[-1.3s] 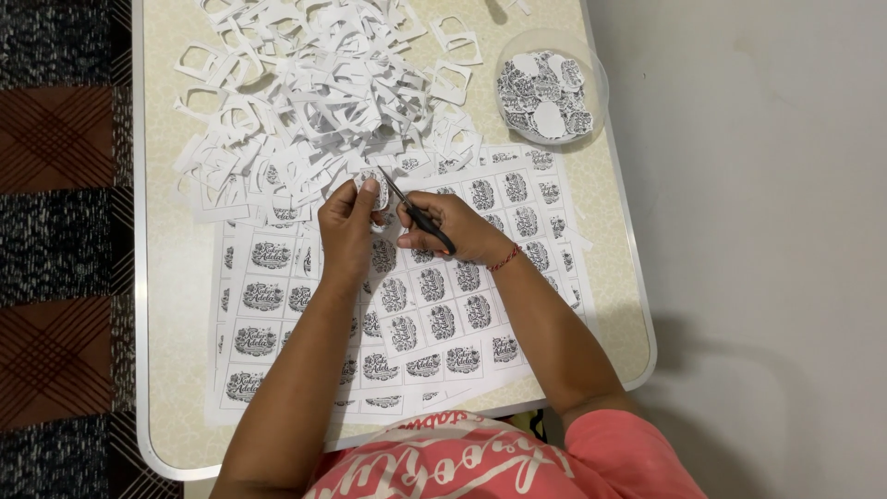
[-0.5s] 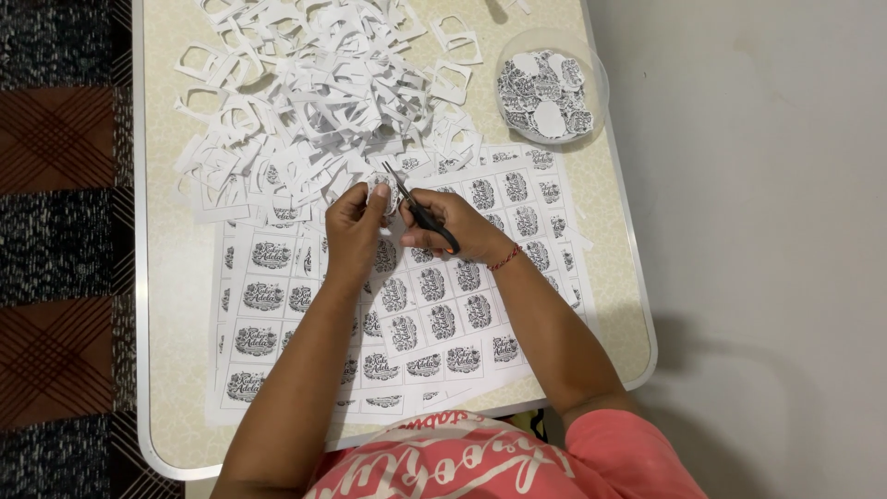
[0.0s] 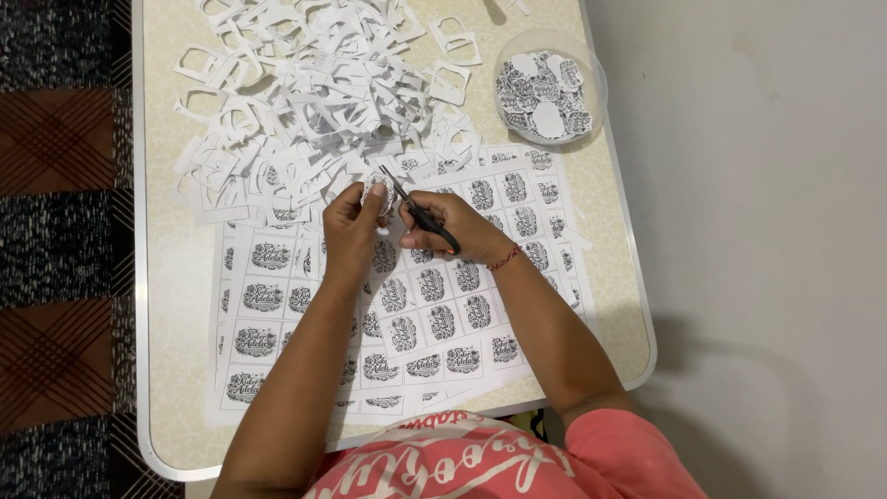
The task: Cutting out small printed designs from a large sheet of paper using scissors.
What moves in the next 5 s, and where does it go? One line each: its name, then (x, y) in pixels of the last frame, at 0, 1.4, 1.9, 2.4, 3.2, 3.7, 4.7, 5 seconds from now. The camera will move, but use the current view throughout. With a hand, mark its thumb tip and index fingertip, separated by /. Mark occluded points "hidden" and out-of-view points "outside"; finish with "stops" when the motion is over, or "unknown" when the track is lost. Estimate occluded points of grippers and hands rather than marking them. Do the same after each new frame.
black-handled scissors: (419, 213) (417, 217) (416, 217) (417, 216) (416, 216) (428, 199) (468, 160) (455, 164)
small oval printed cutout: (378, 193) (364, 191) (364, 191) (367, 194) (365, 192) (373, 194) (558, 125) (558, 125)
left hand: (378, 186)/(383, 211) (371, 185)/(380, 193) (374, 185)/(380, 194) (379, 186)/(384, 195) (373, 185)/(379, 191) (366, 184)/(381, 196) (371, 182)/(385, 180) (365, 181)/(379, 180)
right hand: (399, 244)/(408, 230) (398, 251)/(404, 234) (398, 252)/(404, 233) (400, 248)/(404, 231) (397, 250)/(403, 232) (414, 225)/(401, 202) (452, 156)/(457, 132) (424, 166)/(432, 150)

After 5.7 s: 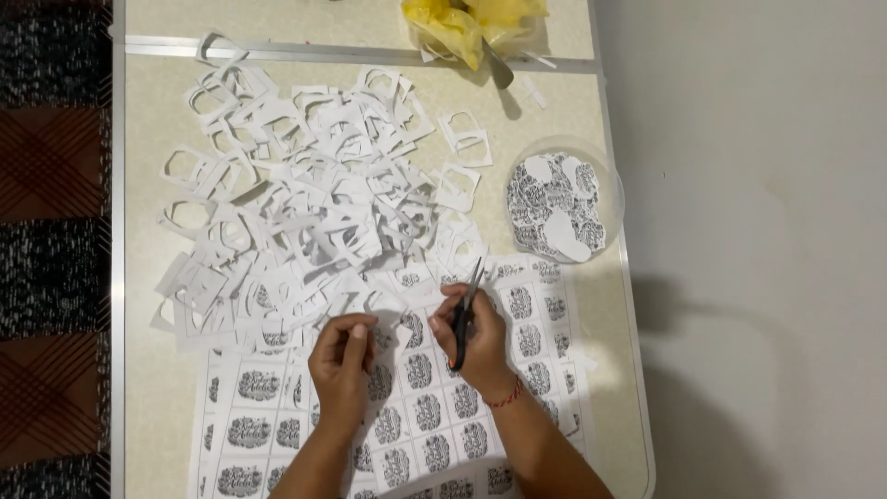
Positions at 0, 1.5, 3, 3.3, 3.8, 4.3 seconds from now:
black-handled scissors: (463, 315) (477, 192) (464, 192) (465, 189) (443, 200) (435, 200)
printed paper square: (410, 280) (413, 190) (416, 224) (401, 195) (377, 161) (382, 159)
left hand: (360, 327)/(371, 323) (398, 248)/(389, 204) (414, 214)/(411, 213) (395, 194)/(403, 191) (382, 171)/(393, 181) (388, 167)/(396, 177)
right hand: (432, 319)/(441, 294) (448, 193)/(459, 181) (434, 212)/(439, 184) (435, 194)/(438, 178) (428, 223)/(424, 206) (415, 229)/(417, 209)

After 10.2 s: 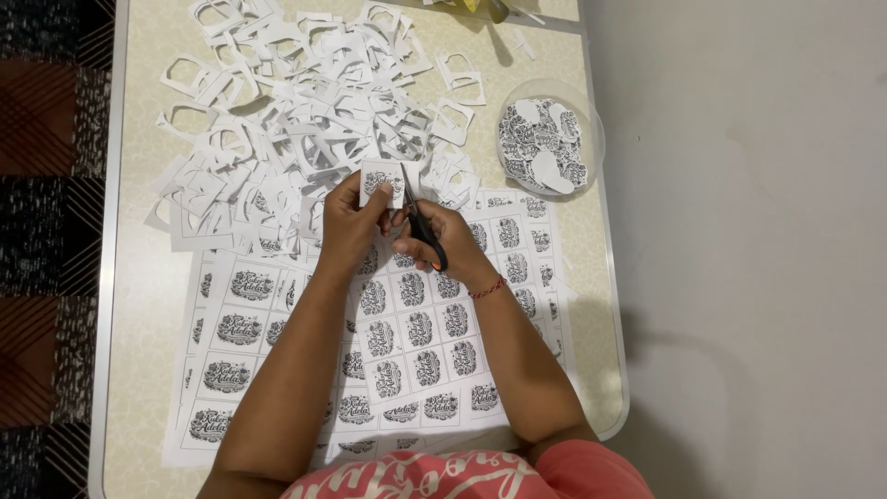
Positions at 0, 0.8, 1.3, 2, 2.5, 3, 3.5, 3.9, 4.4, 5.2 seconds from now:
left hand: (386, 188)/(386, 200) (392, 188)/(390, 199) (391, 186)/(391, 198) (381, 183)/(388, 192) (377, 180)/(385, 186) (375, 179)/(380, 192) (396, 190)/(393, 205) (395, 190)/(393, 206) (383, 185)/(387, 199) (373, 173)/(381, 193)

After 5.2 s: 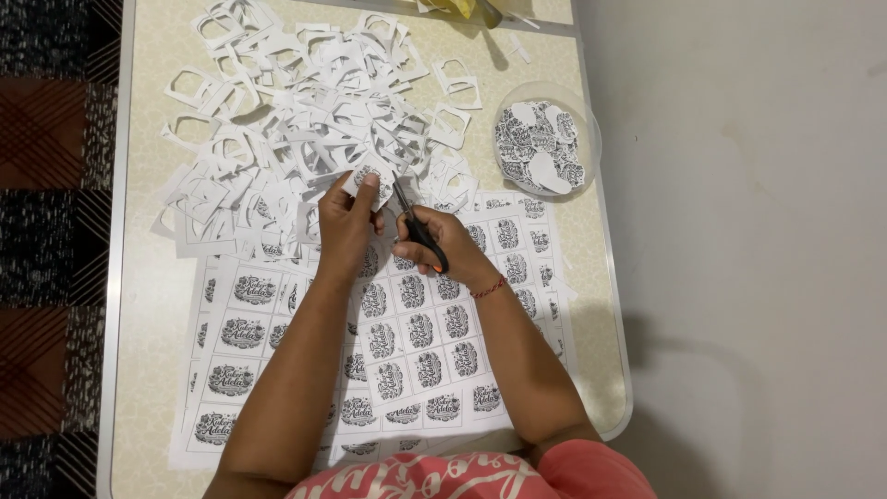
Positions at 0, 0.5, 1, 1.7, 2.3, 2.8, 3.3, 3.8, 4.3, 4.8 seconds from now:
left hand: (371, 176)/(378, 196) (385, 183)/(386, 204) (383, 182)/(380, 201) (382, 179)/(379, 195) (378, 177)/(378, 192) (376, 177)/(377, 191) (379, 178)/(379, 193) (388, 183)/(386, 200) stops

